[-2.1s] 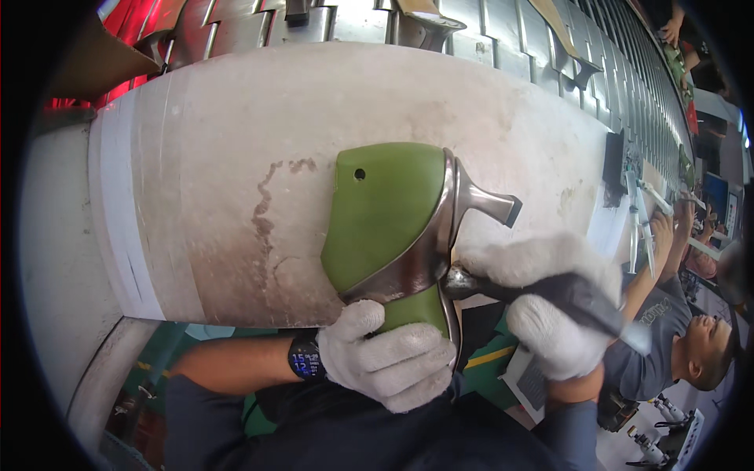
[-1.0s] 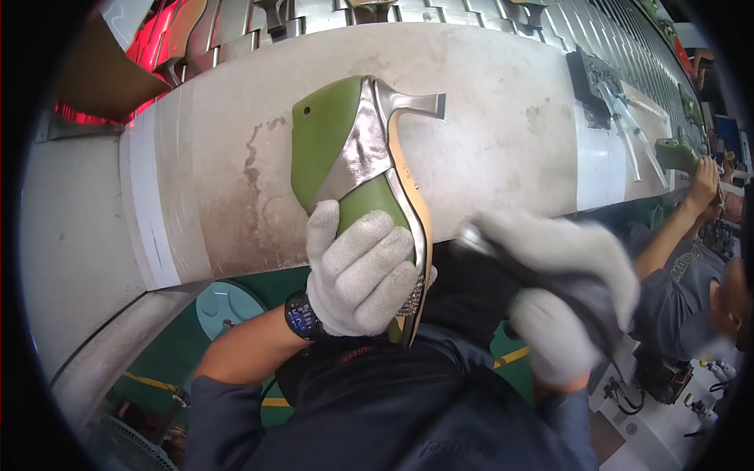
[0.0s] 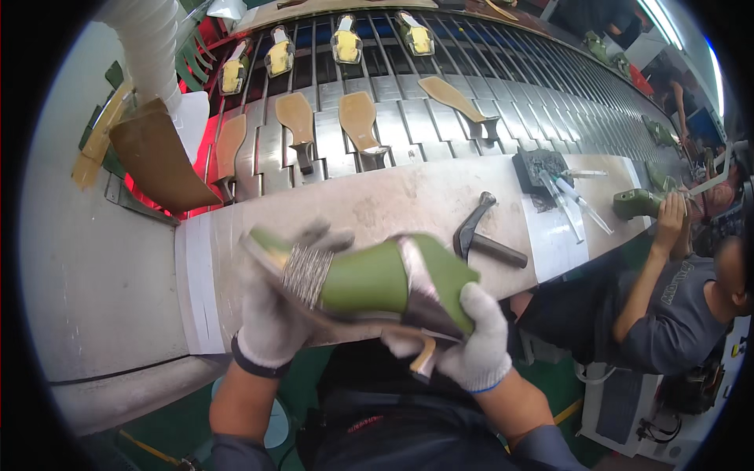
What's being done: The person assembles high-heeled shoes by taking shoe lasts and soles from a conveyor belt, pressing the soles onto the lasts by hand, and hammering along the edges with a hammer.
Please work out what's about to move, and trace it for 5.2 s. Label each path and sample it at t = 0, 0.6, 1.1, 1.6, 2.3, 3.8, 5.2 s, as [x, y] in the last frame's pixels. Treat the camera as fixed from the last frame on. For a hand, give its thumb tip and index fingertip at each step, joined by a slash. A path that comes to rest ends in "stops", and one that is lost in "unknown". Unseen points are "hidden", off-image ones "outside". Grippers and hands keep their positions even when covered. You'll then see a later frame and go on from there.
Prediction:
silver high-heeled shoe on green last: [371, 283] [425, 107] stops
green last with silver upper: [417, 37] [417, 37] [417, 37] [420, 40] [416, 23] [292, 218] [282, 230]
tan sole with heel: [459, 106] [459, 106] [455, 82] [404, 25] [460, 29] [372, 205] [371, 219]
left hand: [248, 264]/[318, 221] [375, 268]/[370, 228] [396, 234]/[392, 199] [385, 255]/[387, 213] [374, 230]/[369, 188] [287, 218]/[306, 189] [257, 223]/[297, 194]
right hand: [471, 271]/[413, 252] [450, 70]/[453, 75] [477, 100]/[484, 99] [411, 33]/[435, 25] [434, 50]/[444, 63] [350, 234]/[354, 253] [376, 286]/[386, 260]

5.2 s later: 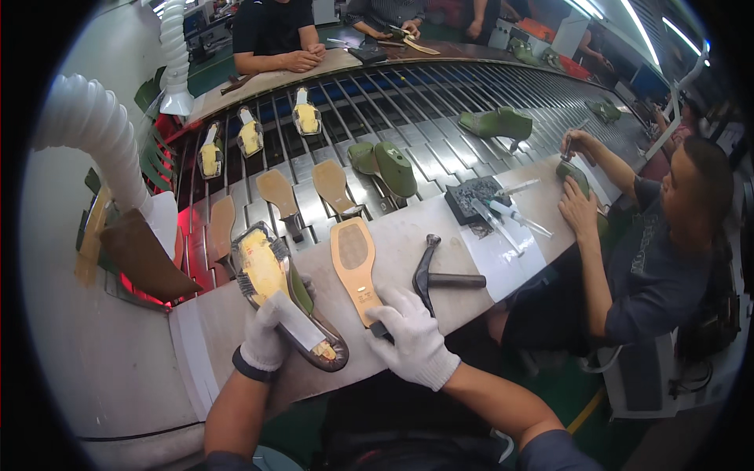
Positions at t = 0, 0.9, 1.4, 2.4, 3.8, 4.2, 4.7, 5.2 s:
green last with silver upper: [286, 297] [306, 343] [293, 348] [290, 348] [280, 345] [268, 368] [262, 356] [302, 316]
tan sole with heel: [358, 273] [382, 371] [349, 367] [352, 346] [307, 382] [271, 407] [249, 397] [311, 358]
left hand: [268, 294]/[293, 264] [289, 321]/[292, 251] [339, 421]/[325, 286] [227, 273]/[326, 252] [237, 361]/[267, 314] [216, 378]/[222, 351] [221, 367]/[210, 343] [299, 368]/[284, 344]
right hand: [376, 327]/[379, 304] [380, 385]/[352, 382] [344, 386]/[346, 400] [348, 357]/[328, 346] [328, 388]/[335, 387] [294, 419]/[320, 418] [273, 398]/[296, 390] [339, 350]/[328, 338]

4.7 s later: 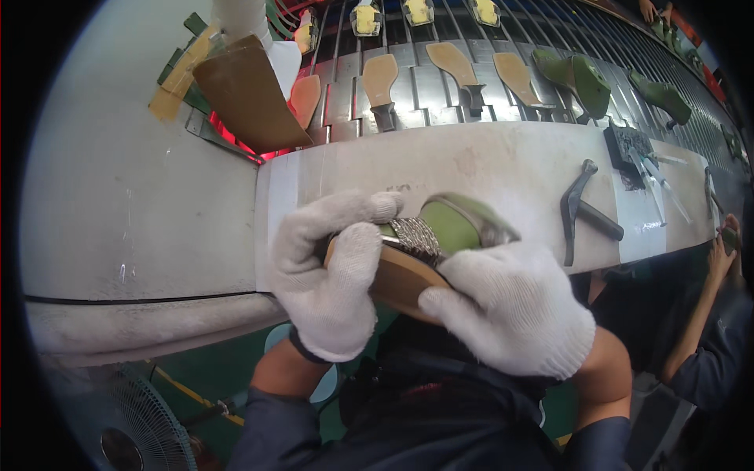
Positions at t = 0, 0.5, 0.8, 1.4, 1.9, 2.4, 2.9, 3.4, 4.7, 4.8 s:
green last with silver upper: [442, 230] [473, 196] [476, 195] [484, 180] [477, 238] [456, 231] [448, 232] [445, 227] [461, 251] [462, 248]
tan sole with heel: [401, 283] [465, 247] [465, 245] [497, 236] [501, 262] [478, 252] [468, 253] [453, 250] [491, 262] [491, 262]
left hand: [373, 234]/[365, 197] [445, 256]/[444, 221] [443, 251]/[446, 223] [484, 210]/[476, 191] [510, 194]/[514, 164] [438, 138]/[501, 179] [445, 144]/[497, 182] [450, 131]/[467, 152] [515, 154]/[505, 155] [516, 152]/[506, 153]
right hand: [431, 289]/[462, 284] [495, 248]/[493, 230] [490, 245]/[489, 229] [532, 219]/[536, 211] [517, 238]/[525, 176] [490, 252]/[483, 195] [482, 246]/[471, 196] [509, 187]/[511, 183] [482, 214]/[494, 195] [482, 219]/[495, 198]

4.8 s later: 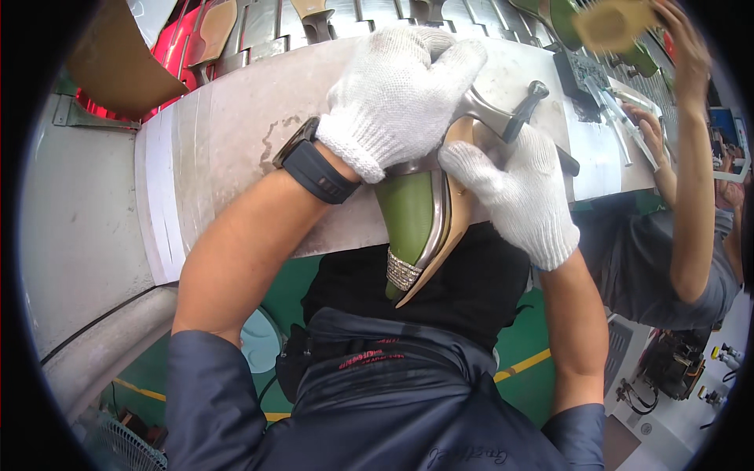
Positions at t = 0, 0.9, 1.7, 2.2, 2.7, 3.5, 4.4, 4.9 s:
green last with silver upper: [415, 188] [389, 180] [387, 178] [404, 148] [412, 134] [384, 125] [404, 131] [401, 130]
tan sole with heel: [455, 203] [399, 214] [397, 225] [428, 195] [447, 149] [423, 131] [437, 145] [437, 141]
left hand: [487, 66]/[465, 70] [388, 235]/[366, 160] [396, 247]/[378, 187] [410, 253]/[395, 162] [402, 183]/[375, 150] [385, 166]/[358, 139] [398, 189]/[365, 159] [398, 187]/[365, 158]
right hand: [440, 149]/[449, 124] [407, 225]/[396, 134] [399, 237]/[402, 146] [459, 153]/[475, 78] [529, 146]/[525, 107] [510, 139]/[517, 107] [514, 145]/[519, 114] [514, 145]/[521, 115]

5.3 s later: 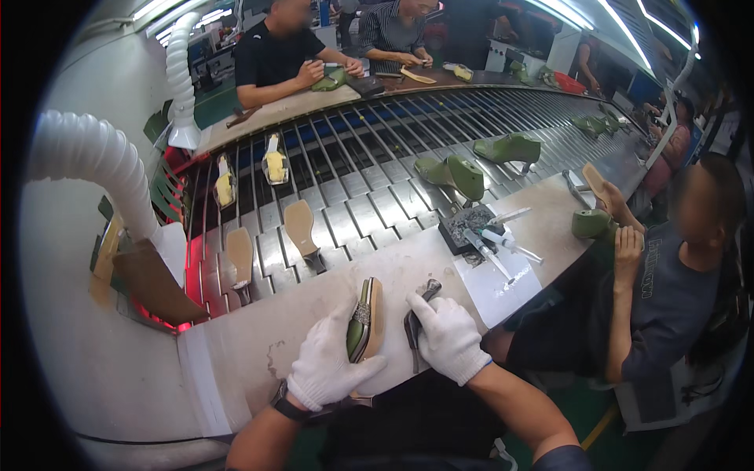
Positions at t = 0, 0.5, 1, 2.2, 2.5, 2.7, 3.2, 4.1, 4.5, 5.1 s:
black cobbler's hammer: [417, 320] [432, 303] [405, 302] [382, 380] [365, 397] [362, 404] [383, 389] [396, 269] [435, 315] [380, 411]
green last with silver upper: [357, 336] [365, 328] [364, 332] [348, 344] [346, 346] [347, 348] [344, 353] [351, 335] [321, 332] [328, 356]
tan sole with heel: [373, 332] [377, 328] [373, 326] [358, 359] [357, 359] [355, 364] [355, 362] [363, 337] [337, 326] [339, 350]
left hand: [377, 355]/[350, 295] [378, 350]/[360, 282] [380, 354]/[359, 282] [361, 380]/[333, 315] [354, 385]/[326, 322] [353, 389]/[327, 323] [354, 388]/[325, 324] [356, 349]/[341, 291] [336, 353]/[305, 271] [380, 365]/[336, 293]
right hand: [427, 321]/[416, 294] [419, 311]/[409, 293] [388, 323]/[379, 304] [374, 381]/[371, 352] [362, 400]/[357, 374] [359, 409]/[350, 385] [383, 397]/[379, 366] [374, 280]/[368, 272] [409, 312]/[403, 305] [372, 408]/[357, 368]

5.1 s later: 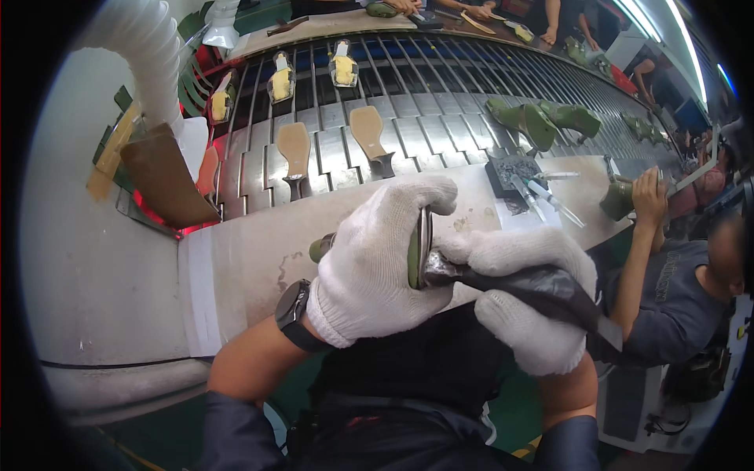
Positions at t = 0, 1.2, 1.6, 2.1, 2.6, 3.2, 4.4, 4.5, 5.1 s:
black cobbler's hammer: [524, 286] [441, 342] [434, 372] [434, 340] [422, 266] [403, 254] [448, 331] [466, 343] [431, 256]
green last with silver upper: [415, 253] [342, 293] [343, 286] [348, 288] [351, 291] [359, 298] [331, 289] [332, 288] [294, 233]
tan sole with heel: [429, 247] [373, 289] [374, 275] [377, 281] [382, 276] [394, 280] [363, 288] [364, 287] [282, 267]
left hand: [459, 272]/[450, 184] [375, 331]/[367, 315] [379, 337]/[375, 315] [381, 337]/[375, 320] [389, 342]/[386, 336] [397, 346]/[396, 341] [381, 336]/[360, 317] [381, 336]/[361, 318] [201, 291]/[225, 249]
right hand: [476, 303]/[481, 252] [426, 347]/[420, 320] [405, 379]/[395, 359] [415, 357]/[409, 327] [400, 291]/[397, 274] [383, 272]/[391, 253] [427, 336]/[427, 299] [433, 349]/[430, 311] [403, 322]/[389, 287]

